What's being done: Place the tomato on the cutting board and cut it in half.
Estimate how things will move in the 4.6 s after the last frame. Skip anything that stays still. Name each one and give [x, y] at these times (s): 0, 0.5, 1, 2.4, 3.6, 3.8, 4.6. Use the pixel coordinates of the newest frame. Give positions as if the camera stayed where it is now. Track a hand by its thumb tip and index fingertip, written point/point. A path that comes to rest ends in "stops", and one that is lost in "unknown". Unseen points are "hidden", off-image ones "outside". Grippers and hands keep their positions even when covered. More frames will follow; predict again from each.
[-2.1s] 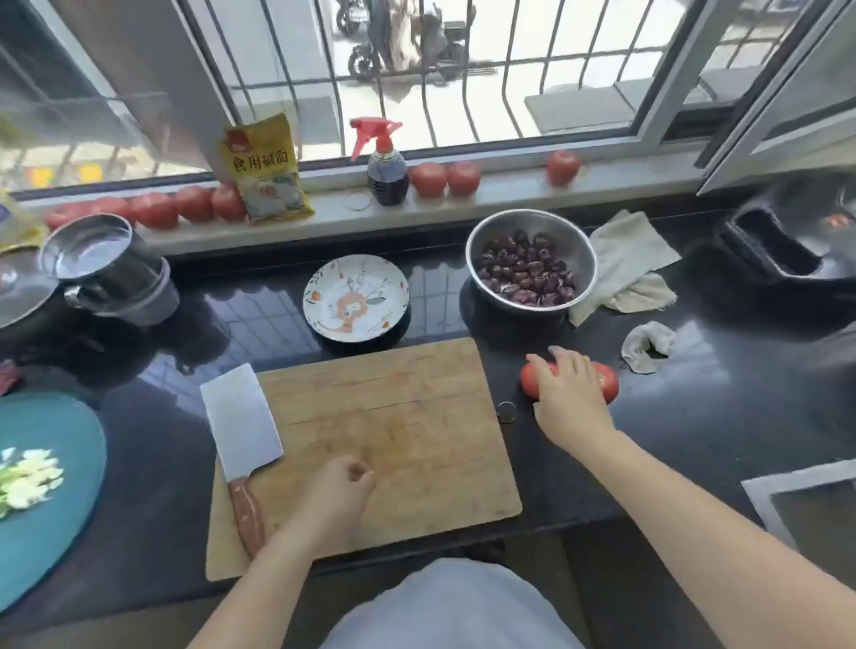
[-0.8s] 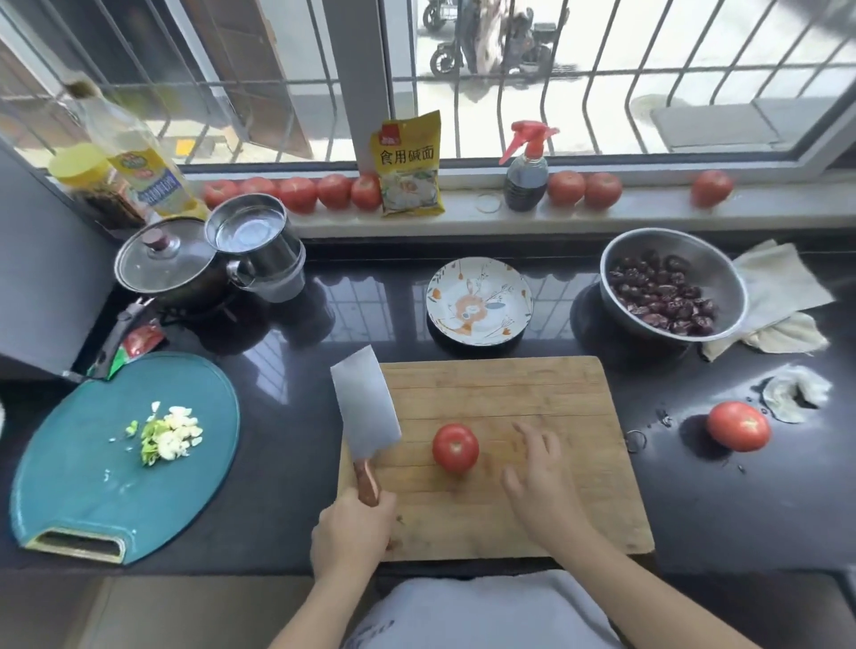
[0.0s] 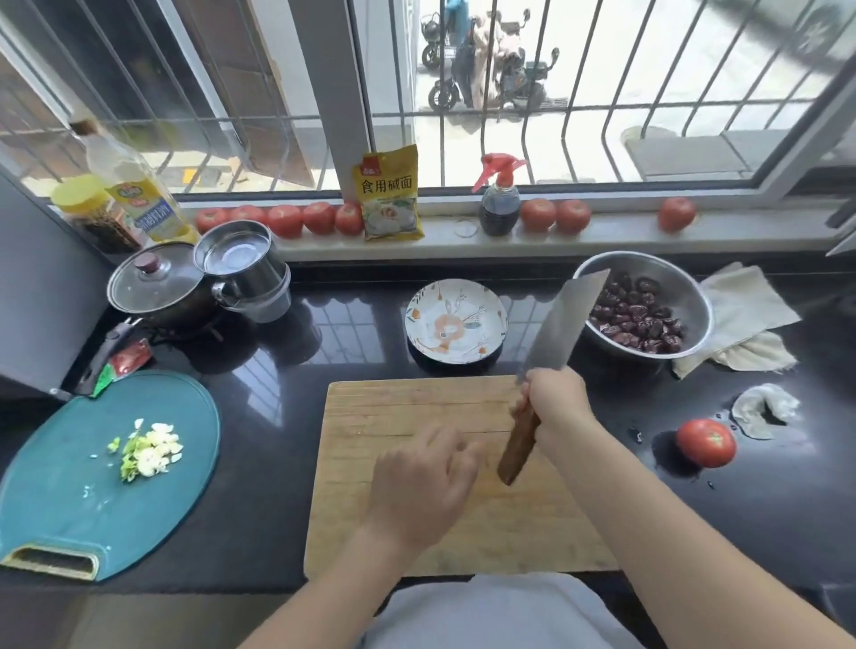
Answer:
cleaver with wooden handle: [559, 341] [506, 428] [464, 466] [453, 468] [447, 468] [447, 469] [469, 469]
red tomato: [433, 465] [438, 467] [455, 486] [456, 480] [459, 484] [458, 484] [446, 508]
left hand: [468, 442]/[460, 453] [439, 464]/[425, 459] [456, 475]/[441, 484] [456, 470]/[441, 482] [456, 484]/[441, 482] [455, 482]/[442, 476] [441, 522]/[431, 503]
right hand: [534, 381]/[525, 373] [535, 463]/[542, 485] [509, 506]/[518, 515] [500, 511]/[501, 513] [506, 519]/[492, 510] [506, 519]/[492, 513] [501, 503]/[508, 505]

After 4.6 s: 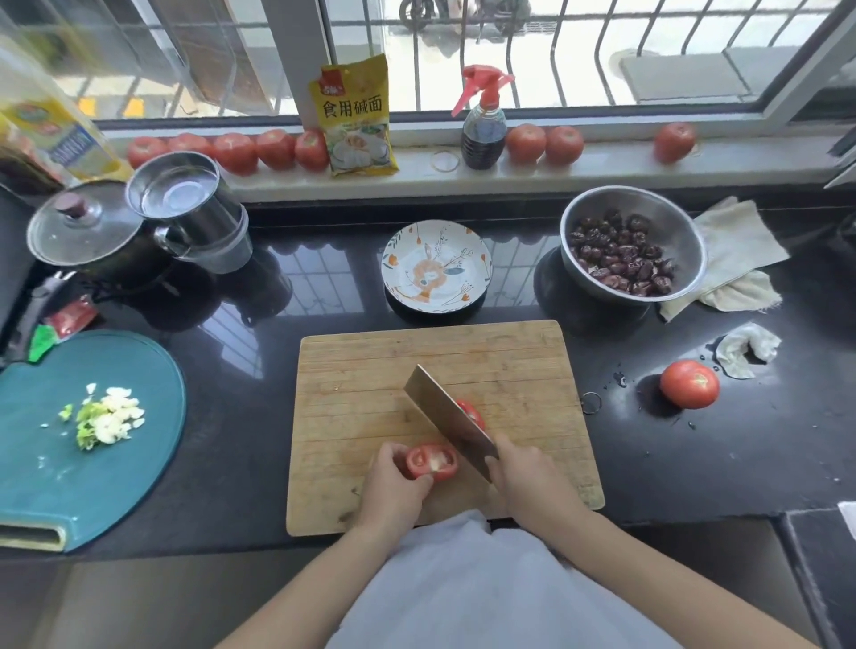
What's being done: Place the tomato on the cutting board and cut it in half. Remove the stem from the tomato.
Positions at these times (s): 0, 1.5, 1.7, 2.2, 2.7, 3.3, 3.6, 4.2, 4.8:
cleaver with wooden handle: [453, 422] [447, 423] [438, 413] [440, 416] [443, 421] [416, 447] [418, 450] [415, 447] [432, 431]
red tomato: [431, 462] [417, 454] [415, 454] [414, 456] [413, 455] [423, 445] [423, 445] [426, 446] [419, 450]
left hand: [426, 475]/[415, 457] [428, 462]/[415, 445] [428, 460]/[416, 443] [425, 461]/[414, 443] [426, 460]/[414, 445] [436, 447]/[420, 462] [436, 446]/[422, 455] [439, 451]/[424, 460] [431, 459]/[420, 456]
right hand: [487, 455]/[494, 457] [479, 457]/[485, 478] [468, 442]/[471, 463] [468, 448]/[472, 463] [473, 454]/[478, 468] [492, 515]/[490, 502] [508, 536]/[500, 517] [481, 491]/[478, 492] [489, 479]/[493, 485]

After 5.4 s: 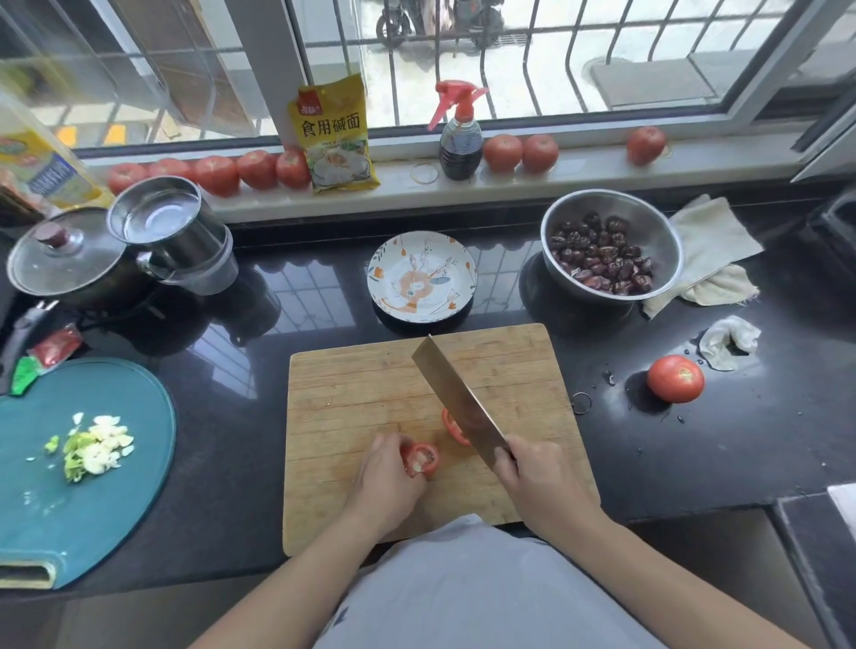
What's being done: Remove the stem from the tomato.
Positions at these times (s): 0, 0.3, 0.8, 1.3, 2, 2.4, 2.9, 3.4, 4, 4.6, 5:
cleaver with wooden handle: [463, 404] [462, 406] [452, 418] [463, 416] [543, 393] [557, 399] [532, 399] [520, 394] [514, 392] [512, 394] [525, 396]
tomato half: [455, 426] [455, 426] [455, 426] [464, 422] [474, 419] [495, 415] [503, 413] [502, 412] [494, 413] [494, 416] [501, 415]
left hand: [415, 469]/[413, 449] [411, 469]/[413, 457] [416, 454]/[412, 460] [404, 446]/[409, 449] [484, 437]/[445, 378] [453, 435]/[496, 384] [482, 438]/[471, 396] [484, 429]/[465, 392] [480, 437]/[466, 404] stops
right hand: [500, 447]/[517, 473] [500, 448]/[514, 474] [493, 463]/[508, 487] [503, 463]/[515, 490] [575, 442]/[575, 463] [589, 447]/[591, 469] [572, 447]/[581, 469] [550, 435]/[551, 457] [539, 434]/[534, 454] [534, 435]/[528, 450] [555, 444]/[568, 471]

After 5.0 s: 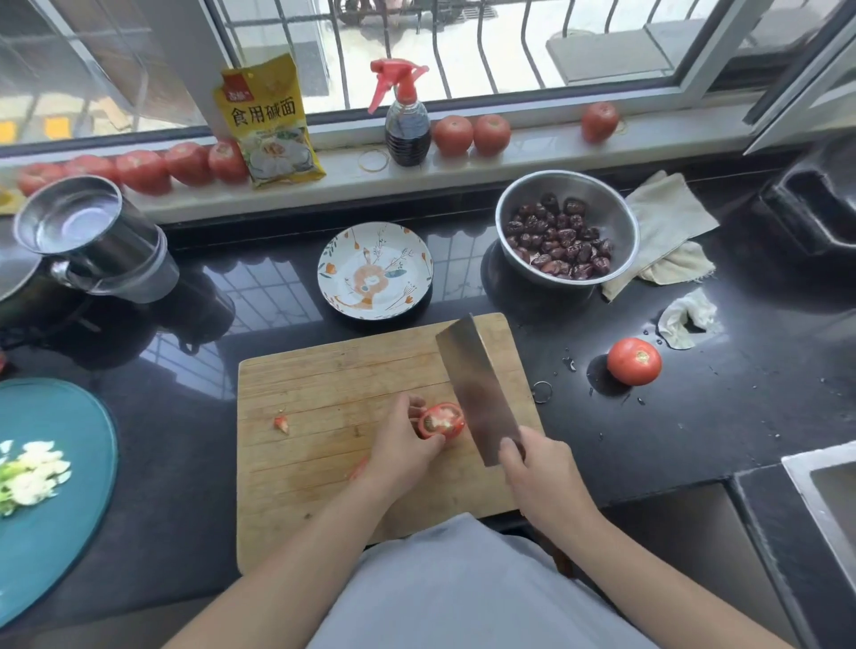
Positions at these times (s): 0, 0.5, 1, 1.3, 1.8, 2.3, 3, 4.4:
cleaver with wooden handle: [479, 392] [430, 417] [431, 415] [439, 423] [423, 403] [425, 401] [488, 406] [486, 412]
tomato half: [441, 422] [444, 418] [446, 417] [447, 418] [451, 418] [448, 418] [447, 427] [463, 446]
left hand: [444, 437]/[428, 404] [457, 426]/[422, 400] [451, 424]/[424, 402] [449, 423]/[424, 399] [454, 422]/[428, 402] [451, 427]/[426, 407] [443, 438]/[448, 411] [458, 436]/[462, 433]
right hand: [510, 440]/[523, 467] [502, 521]/[497, 499] [497, 523]/[492, 500] [507, 529]/[497, 506] [479, 455]/[467, 455] [479, 448]/[470, 450] [523, 461]/[528, 483] [515, 461]/[515, 482]

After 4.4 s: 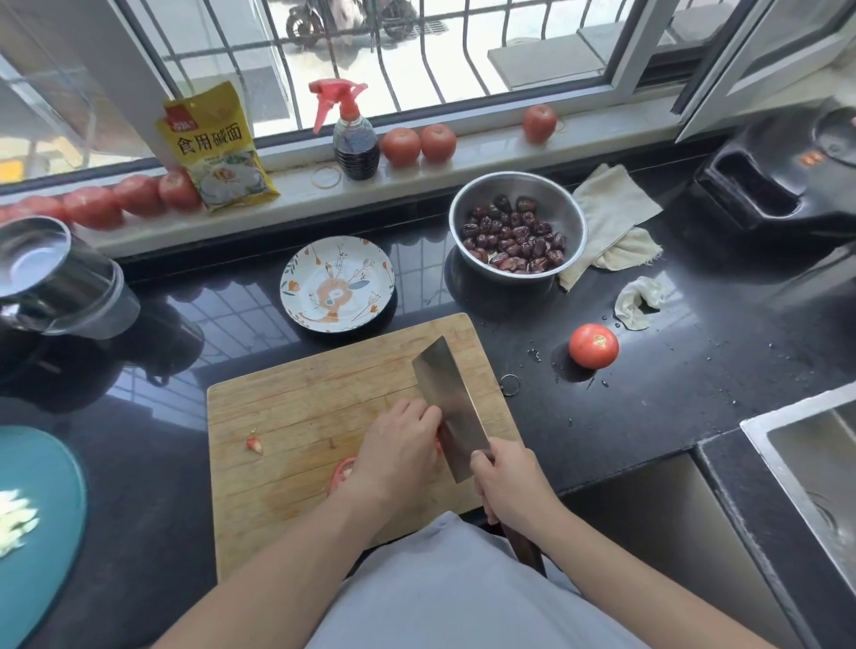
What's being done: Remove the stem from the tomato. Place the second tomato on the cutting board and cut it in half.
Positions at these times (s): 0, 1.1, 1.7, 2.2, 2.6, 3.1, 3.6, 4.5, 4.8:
cleaver with wooden handle: [452, 409] [426, 398] [411, 390] [413, 381] [538, 346] [693, 355] [459, 381] [366, 450] [373, 432]
red tomato: [342, 475] [342, 475] [342, 475] [342, 475] [342, 475] [342, 475] [342, 475] [379, 438] [385, 420]
red tomato: [594, 347] [594, 347] [594, 347] [594, 347] [594, 347] [595, 344] [294, 400] [283, 455] [310, 450]
tomato half: [436, 446] [415, 440] [415, 440] [415, 440] [415, 440] [415, 440] [415, 440] [415, 440] [424, 432]
left hand: [429, 436]/[432, 432] [258, 429]/[265, 419] [241, 431]/[246, 438] [247, 435]/[242, 414] [464, 363]/[454, 381] [606, 370]/[590, 319] [326, 419]/[286, 374] [309, 472]/[264, 426] [332, 473]/[294, 422]
right hand: [484, 453]/[486, 474] [460, 446]/[465, 468] [447, 436]/[444, 457] [448, 427]/[444, 450] [559, 400]/[554, 424] [714, 411]/[704, 434] [504, 427]/[510, 449] [409, 480]/[410, 490] [426, 465]/[424, 468]

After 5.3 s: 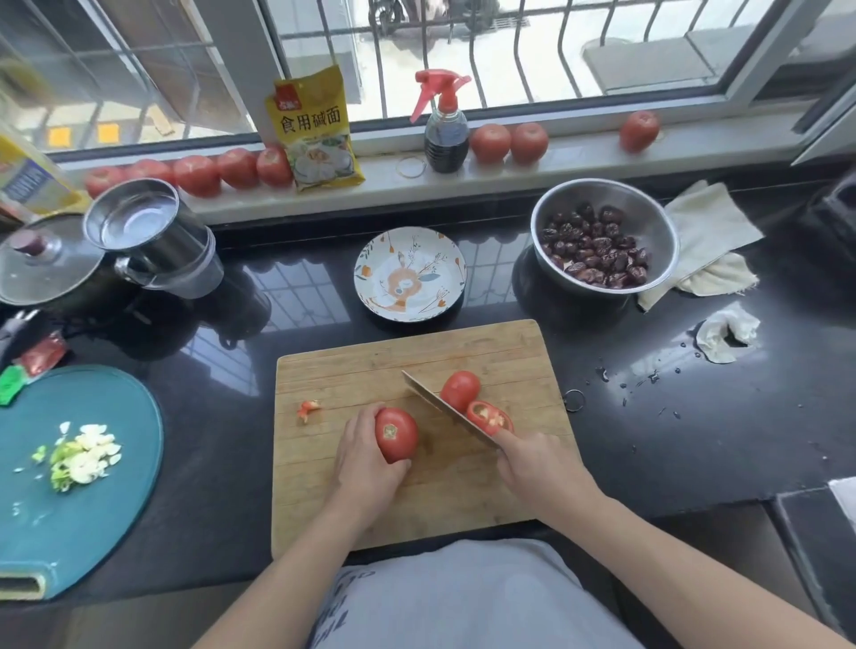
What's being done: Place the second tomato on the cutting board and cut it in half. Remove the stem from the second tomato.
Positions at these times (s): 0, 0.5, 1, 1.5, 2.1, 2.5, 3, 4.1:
cleaver with wooden handle: [453, 411] [438, 405] [406, 435] [409, 426] [388, 409] [382, 405] [397, 419] [402, 425]
red tomato: [395, 435] [409, 447] [409, 446] [410, 440] [408, 439] [406, 439] [408, 440] [402, 455]
left hand: [408, 463]/[383, 405] [396, 440]/[385, 422] [394, 430]/[392, 433] [408, 426]/[393, 432] [407, 425]/[393, 437] [403, 421]/[392, 435] [410, 427]/[398, 439] [401, 442]/[391, 438]
right hand: [506, 450]/[491, 432] [476, 453]/[468, 429] [459, 492]/[466, 503] [463, 480]/[462, 483] [455, 469]/[430, 448] [449, 458]/[424, 436] [465, 468]/[437, 451] [463, 479]/[441, 457]

